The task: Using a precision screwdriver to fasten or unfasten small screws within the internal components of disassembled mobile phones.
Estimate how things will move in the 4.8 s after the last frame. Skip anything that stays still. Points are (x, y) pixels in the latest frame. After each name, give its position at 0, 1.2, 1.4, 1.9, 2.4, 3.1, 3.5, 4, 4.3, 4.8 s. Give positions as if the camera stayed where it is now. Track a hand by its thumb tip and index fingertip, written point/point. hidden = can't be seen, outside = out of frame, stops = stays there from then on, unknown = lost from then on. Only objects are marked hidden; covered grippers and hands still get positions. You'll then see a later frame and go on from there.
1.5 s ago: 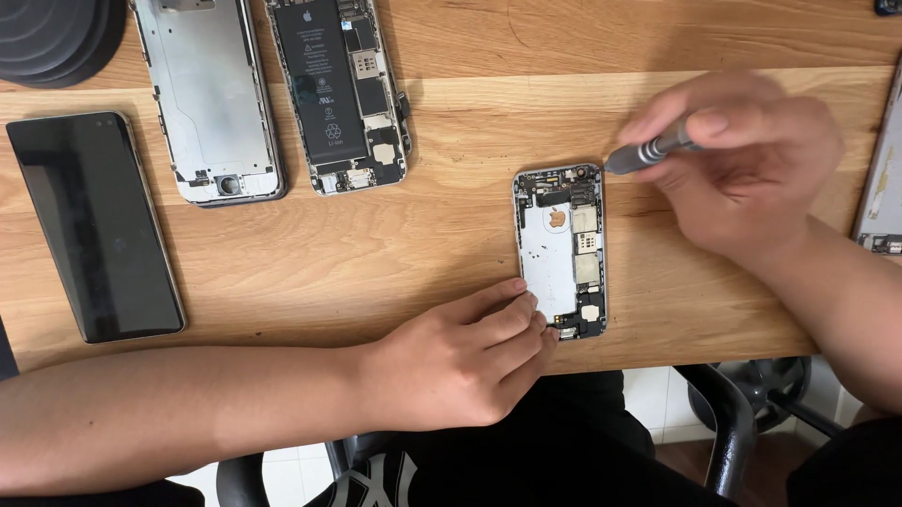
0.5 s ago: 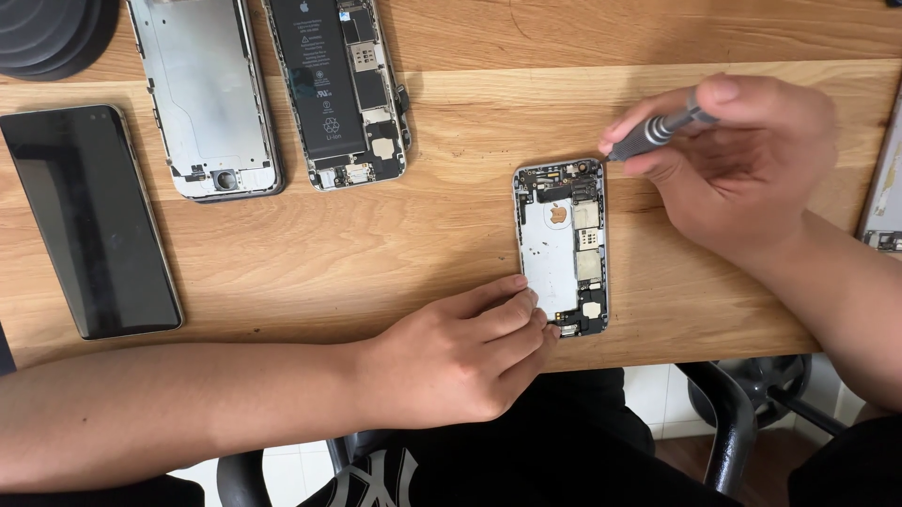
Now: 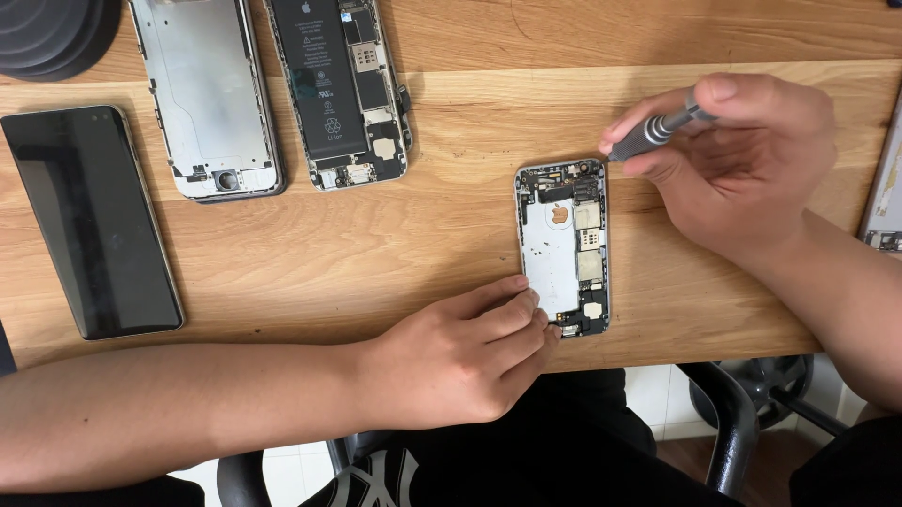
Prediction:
gray precision screwdriver: (658, 130) (654, 149) (650, 144) (668, 174) (643, 212) (644, 242) (645, 244) (637, 243) (643, 231) (645, 223)
left hand: (540, 348)/(547, 334) (541, 347)/(548, 333) (540, 349)/(547, 335) (540, 346)/(544, 331) (540, 320)/(533, 317) stops
right hand: (632, 143)/(709, 100) (620, 176)/(695, 132) (650, 184)/(697, 114) (646, 197)/(719, 138) (628, 238)/(671, 193) (614, 284)/(680, 243) (666, 264)/(684, 256) (651, 275)/(673, 260) (666, 208)/(687, 242) (632, 242)/(689, 215)

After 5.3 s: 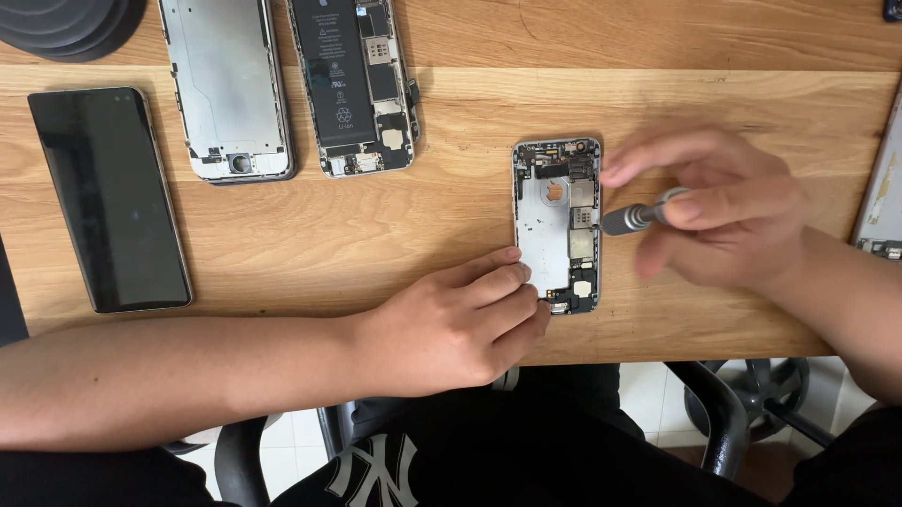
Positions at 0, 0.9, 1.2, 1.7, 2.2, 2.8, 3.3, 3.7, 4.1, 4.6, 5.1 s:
gray precision screwdriver: (637, 217) (664, 224) (617, 259) (608, 269) (617, 283) (633, 250) (628, 265) (629, 271) (634, 276) (643, 269) (620, 267)
left hand: (536, 315)/(536, 311) (592, 267)/(586, 252) (561, 240)/(555, 243) (556, 343)/(575, 168) (558, 342)/(577, 174) (555, 337)/(580, 192) (555, 337)/(578, 187) stops
right hand: (645, 275)/(673, 213) (627, 253)/(729, 210) (624, 260)/(643, 267) (611, 284)/(613, 279) (607, 330)/(652, 298) (615, 258)/(659, 242) (613, 293)/(639, 274) (641, 322)/(654, 286) (633, 329)/(663, 298) (642, 278)/(662, 286) (633, 317)/(642, 285)

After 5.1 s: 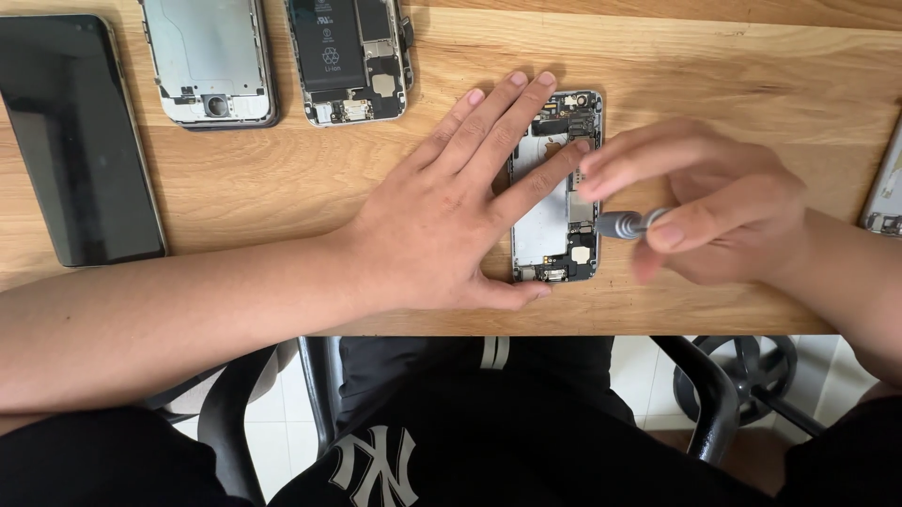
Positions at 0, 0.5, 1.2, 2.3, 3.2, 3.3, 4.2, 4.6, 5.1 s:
gray precision screwdriver: (627, 224) (639, 211) (650, 186) (615, 235) (628, 247) (615, 240) (615, 233) (611, 258) (637, 261)
left hand: (554, 306)/(587, 137) (552, 303)/(587, 138) (585, 257)/(572, 206) (542, 216)/(579, 202) (543, 220)/(570, 206) (543, 227)/(571, 205) stops
right hand: (637, 280)/(652, 239) (653, 189)/(674, 212) (612, 209)/(709, 153) (595, 279)/(622, 249) (653, 277)/(648, 278) (647, 248)/(632, 262) (613, 264)/(630, 243) (597, 308)/(624, 290) (639, 295)/(643, 285)

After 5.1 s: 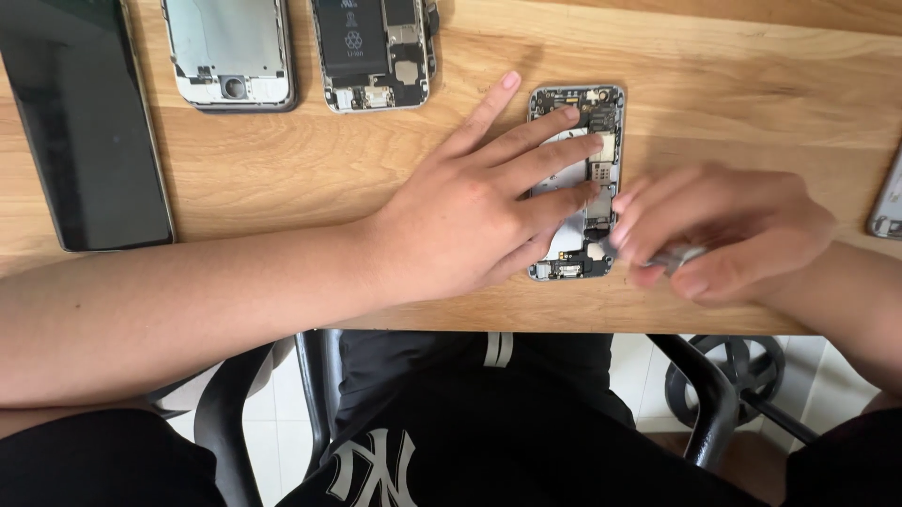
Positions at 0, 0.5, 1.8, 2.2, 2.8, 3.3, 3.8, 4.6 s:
gray precision screwdriver: (660, 256) (656, 274) (653, 256) (637, 251) (635, 245) (639, 242) (645, 227) (637, 237)
left hand: (562, 222)/(594, 199) (566, 221)/(598, 197) (590, 295)/(623, 138) (576, 294)/(603, 128) (568, 288)/(604, 156) (563, 291)/(601, 154) (560, 296)/(606, 157) (584, 192)/(567, 192)
right hand: (660, 290)/(666, 280) (651, 310)/(659, 314) (638, 277)/(674, 279) (624, 291)/(664, 276) (620, 303)/(653, 275) (658, 245)/(661, 272) (622, 253)/(678, 227) (623, 272)/(666, 233)

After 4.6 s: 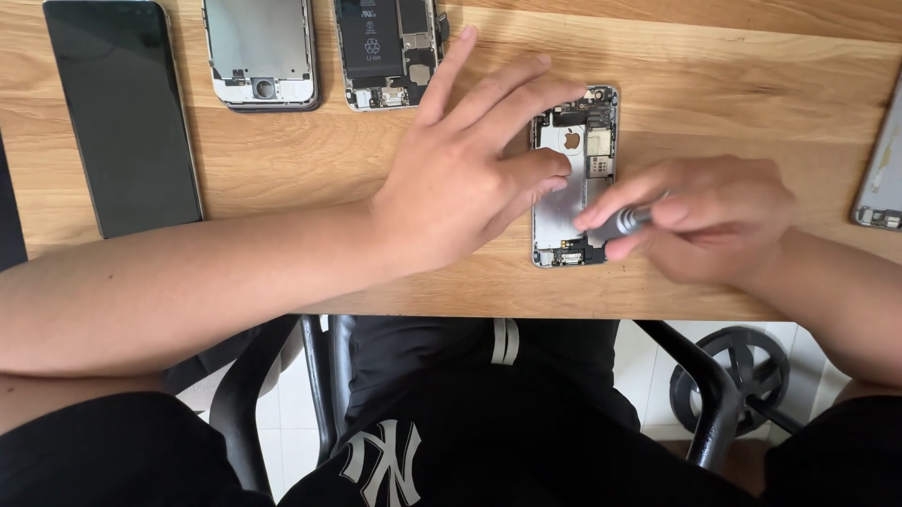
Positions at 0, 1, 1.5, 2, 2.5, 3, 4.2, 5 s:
gray precision screwdriver: (629, 220) (615, 258) (629, 249) (610, 248) (619, 226) (602, 240) stops
left hand: (580, 181)/(565, 183) (564, 217)/(594, 173) (569, 220)/(587, 175) stops
right hand: (618, 256)/(653, 211) (620, 296)/(631, 273) (634, 266)/(639, 272) (604, 291)/(632, 268) (593, 255)/(640, 221) (582, 251)/(609, 243) (605, 296)/(612, 270) (610, 248)/(628, 275)

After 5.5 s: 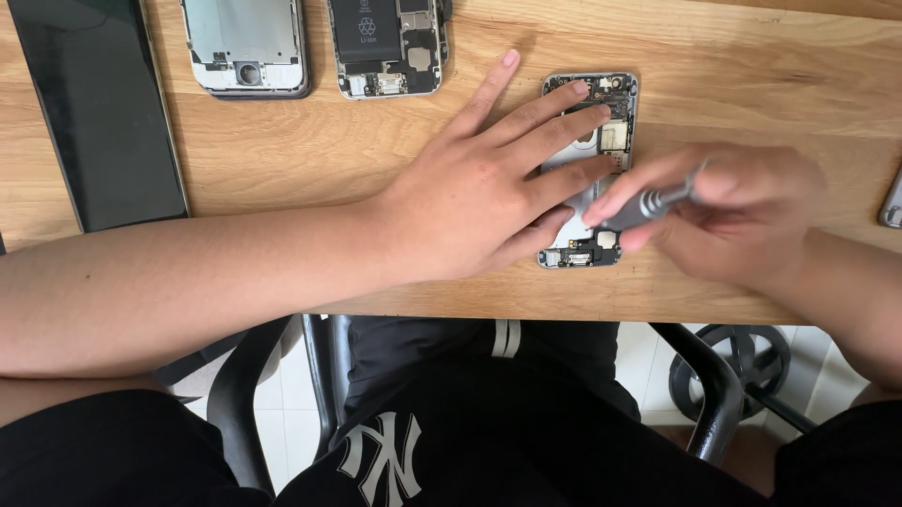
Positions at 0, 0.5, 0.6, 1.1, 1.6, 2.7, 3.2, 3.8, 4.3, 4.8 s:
gray precision screwdriver: (651, 203) (711, 148) (703, 157) (583, 234) (577, 240) (606, 282) (581, 270) (606, 245) (592, 254) (598, 277)
left hand: (580, 211)/(604, 172) (611, 203)/(601, 197) (603, 191)/(597, 186) (577, 188)/(599, 109) (571, 181)/(596, 101) stops
right hand: (628, 227)/(704, 183) (649, 168)/(832, 95) (653, 175)/(813, 106) (593, 262)/(598, 235) (596, 243)/(552, 230) (601, 326)/(573, 285) (589, 317)/(597, 305) (596, 261)/(619, 256) (571, 270)/(598, 266) (606, 314)/(610, 306)

